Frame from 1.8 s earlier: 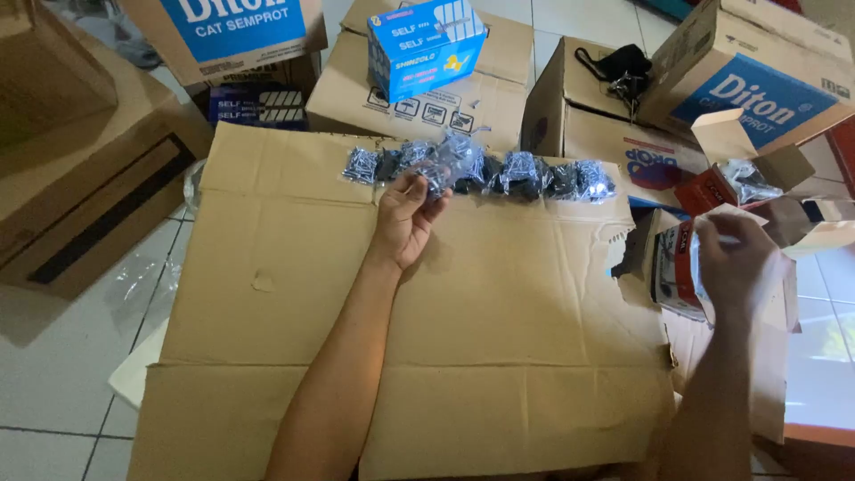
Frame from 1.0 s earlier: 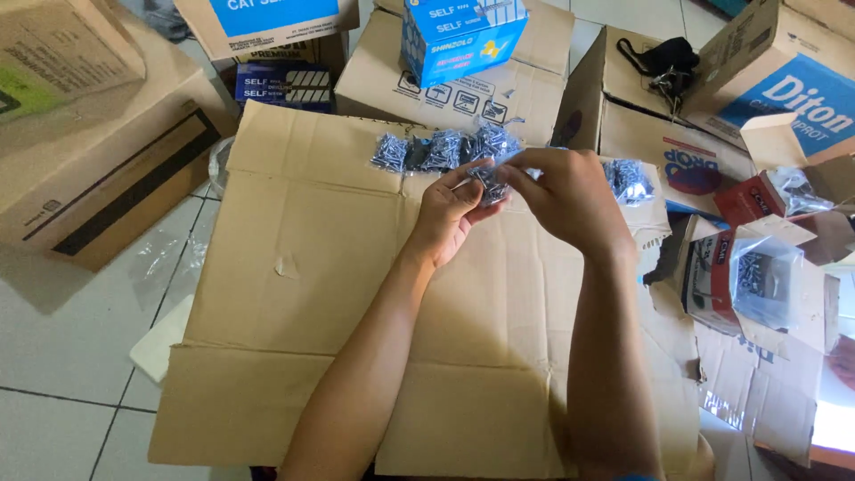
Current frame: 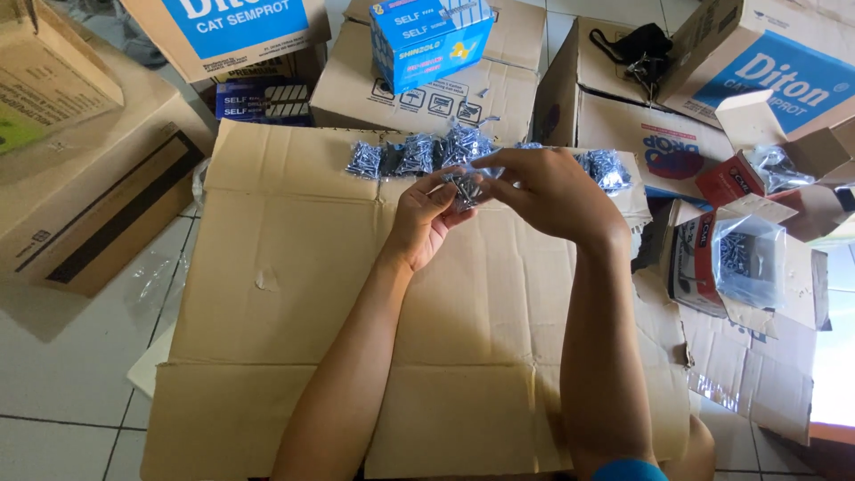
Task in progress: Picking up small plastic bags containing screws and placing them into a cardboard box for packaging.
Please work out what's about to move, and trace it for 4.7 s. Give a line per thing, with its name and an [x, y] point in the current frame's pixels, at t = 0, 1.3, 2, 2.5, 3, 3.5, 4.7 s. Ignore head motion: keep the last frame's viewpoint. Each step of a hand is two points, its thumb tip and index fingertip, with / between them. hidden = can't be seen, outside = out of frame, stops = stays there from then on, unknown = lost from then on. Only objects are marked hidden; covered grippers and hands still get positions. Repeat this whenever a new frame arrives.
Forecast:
small clear plastic bag of screws: [464, 186] [441, 162] [439, 166] [437, 166] [452, 173] [462, 182] [462, 180]
left hand: [454, 188]/[457, 164] [425, 178]/[428, 158] [425, 179]/[428, 158] [424, 179]/[428, 157] [438, 186]/[442, 164] [446, 185]/[453, 162] [445, 183]/[449, 159]
right hand: [478, 181]/[469, 164] [731, 279]/[717, 261] [736, 272]/[737, 270] [741, 271]/[737, 259] [702, 220]/[706, 203] [486, 157]/[474, 152] [475, 176]/[471, 148]

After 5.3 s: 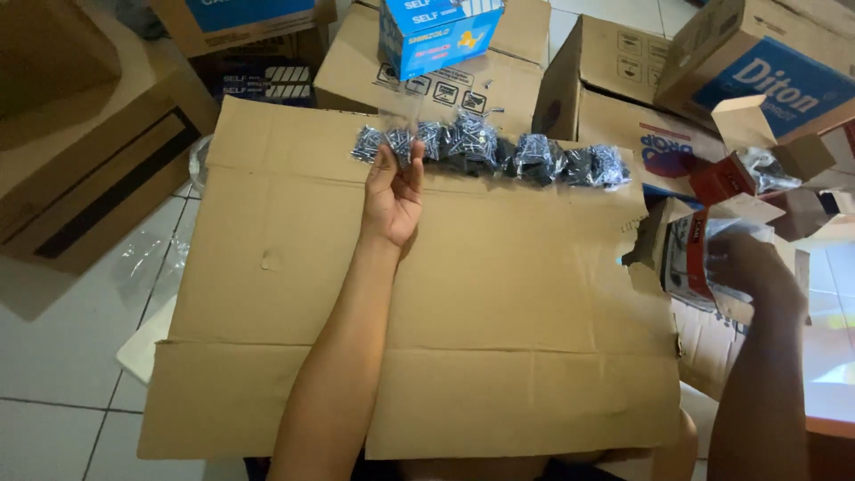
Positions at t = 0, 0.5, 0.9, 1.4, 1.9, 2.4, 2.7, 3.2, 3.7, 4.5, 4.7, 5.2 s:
small clear plastic bag of screws: [399, 134] [392, 133] [418, 137] [475, 176] [475, 176] [471, 175] [479, 178] [478, 175] [377, 124] [380, 129] [382, 130] [397, 133]
left hand: [388, 152]/[392, 145] [379, 149]/[382, 140] [407, 154]/[413, 141] [467, 180]/[475, 162] [468, 178]/[474, 154] [467, 175]/[473, 149] [471, 179]/[476, 152] [470, 177]/[472, 155] [369, 140]/[377, 126] [374, 143]/[378, 132] [375, 143]/[380, 136] [389, 146]/[393, 137]
right hand: [715, 275]/[704, 254] [719, 272]/[715, 259] [728, 262]/[723, 255] [640, 183]/[648, 166] [490, 187]/[480, 169] [484, 169]/[477, 160] [498, 164]/[486, 157] [515, 182]/[514, 143] [721, 266]/[712, 260] [721, 278]/[714, 267] [723, 276]/[721, 266] [730, 275]/[726, 261]

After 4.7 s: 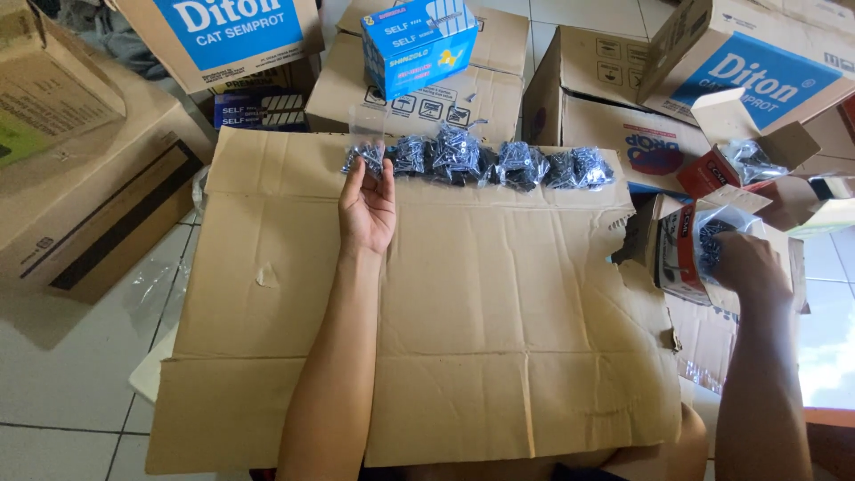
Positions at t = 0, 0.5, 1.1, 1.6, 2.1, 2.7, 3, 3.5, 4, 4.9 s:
small clear plastic bag of screws: [366, 150] [380, 151] [437, 167] [455, 176] [447, 179] [456, 177] [454, 177] [416, 153] [411, 152] [462, 137]
left hand: [360, 162]/[365, 156] [373, 164]/[376, 155] [425, 177]/[431, 157] [440, 182]/[442, 160] [441, 183]/[444, 159] [446, 182]/[448, 159] [443, 182]/[444, 160] [405, 164]/[407, 146] [399, 163]/[403, 148] [457, 145]/[457, 122]
right hand: [715, 270]/[712, 260] [722, 269]/[718, 255] [689, 208]/[693, 199] [480, 154]/[478, 146] [461, 168]/[449, 160] [483, 168]/[470, 151] [488, 171]/[476, 147] [705, 167]/[704, 164] [706, 255]/[703, 254] [661, 159]/[666, 149]

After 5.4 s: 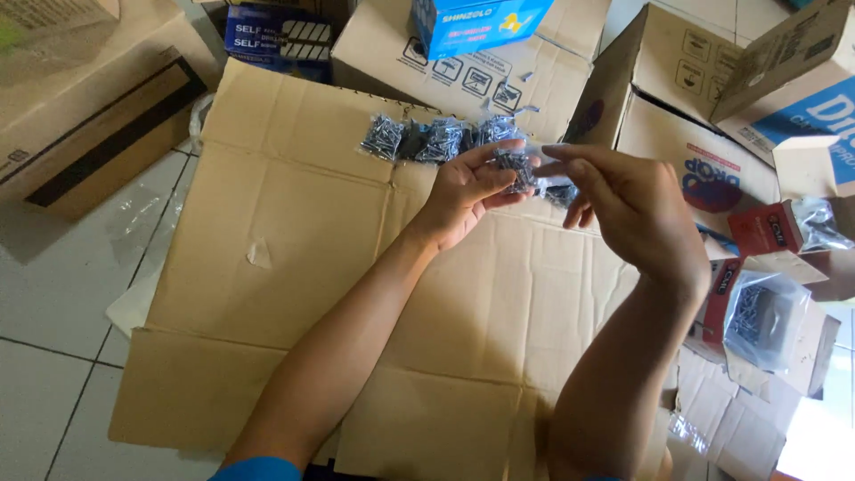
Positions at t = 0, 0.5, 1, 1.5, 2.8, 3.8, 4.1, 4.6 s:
small clear plastic bag of screws: [517, 170] [520, 186] [532, 183] [530, 178] [524, 184] [524, 188] [530, 182] [473, 129]
left hand: [511, 178]/[519, 142] [514, 196]/[524, 161] [521, 191]/[532, 159] [521, 191]/[531, 159] [518, 193]/[534, 165] [518, 189]/[535, 164] [517, 185]/[532, 161] [455, 144]/[476, 110]
right hand: [571, 166]/[547, 150] [550, 200]/[529, 187] [578, 189]/[552, 179] [562, 175]/[557, 168] [556, 185]/[539, 185] [550, 185]/[532, 179] [557, 185]/[547, 162] [764, 289]/[755, 291]

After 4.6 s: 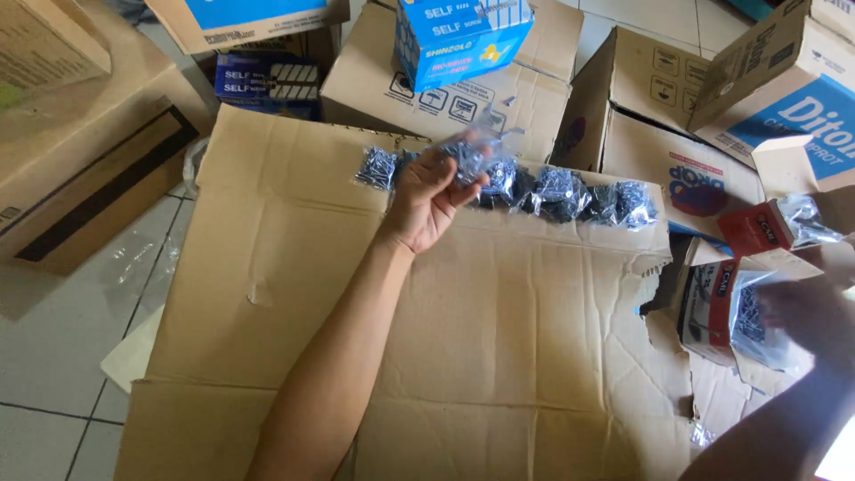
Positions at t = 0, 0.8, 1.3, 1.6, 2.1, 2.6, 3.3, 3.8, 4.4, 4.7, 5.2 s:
small clear plastic bag of screws: [469, 154] [463, 153] [514, 180] [526, 194] [518, 189] [521, 197] [512, 183] [420, 127] [436, 126] [451, 136] [503, 172]
left hand: [453, 168]/[470, 135] [455, 166]/[460, 134] [496, 187]/[508, 160] [508, 199]/[517, 178] [504, 195]/[514, 169] [512, 202]/[523, 176] [504, 194]/[513, 166] [413, 141]/[421, 120] [424, 145]/[433, 121] [438, 150]/[445, 121] [492, 187]/[499, 153]
right hand: [765, 289]/[757, 292] [750, 315]/[739, 318] [762, 309]/[752, 300] [691, 227]/[694, 213] [560, 172]/[563, 159] [545, 205]/[531, 199] [625, 195]/[622, 161] [758, 330]/[748, 307] [746, 326]/[743, 322] [752, 327]/[742, 320] [748, 258]/[744, 245]

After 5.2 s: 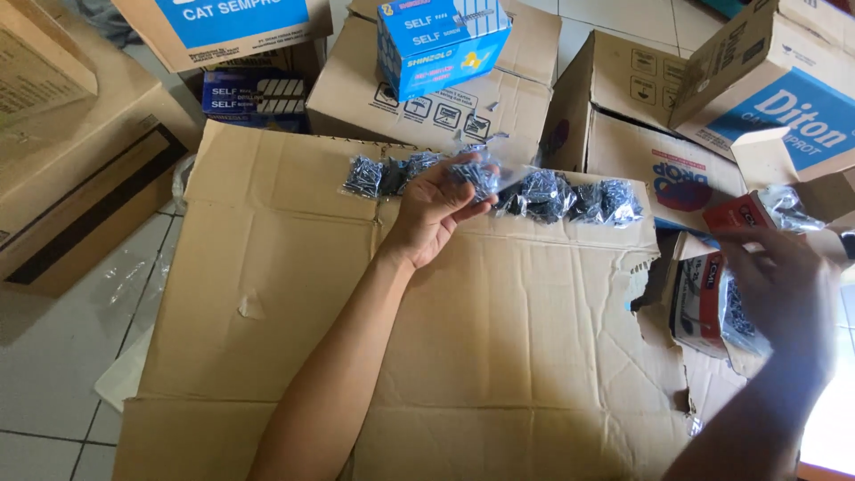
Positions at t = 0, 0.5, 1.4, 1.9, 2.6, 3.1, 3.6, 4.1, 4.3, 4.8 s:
small clear plastic bag of screws: [480, 176] [494, 187] [487, 182] [495, 189] [429, 142] [411, 139] [449, 155] [490, 184] stops
left hand: [469, 191]/[475, 158] [486, 199]/[493, 163] [480, 198]/[487, 162] [482, 199]/[492, 168] [421, 162]/[427, 129] [404, 157]/[405, 122] [439, 173]/[440, 135] [480, 201]/[486, 163] stops
right hand: [725, 249]/[721, 236] [537, 176]/[535, 166] [526, 184]/[501, 177] [527, 193]/[505, 172] [757, 220]/[758, 214] [725, 316]/[723, 306] [758, 299]/[756, 296] [551, 160]/[551, 157] [519, 189]/[505, 175] [517, 187]/[499, 172]

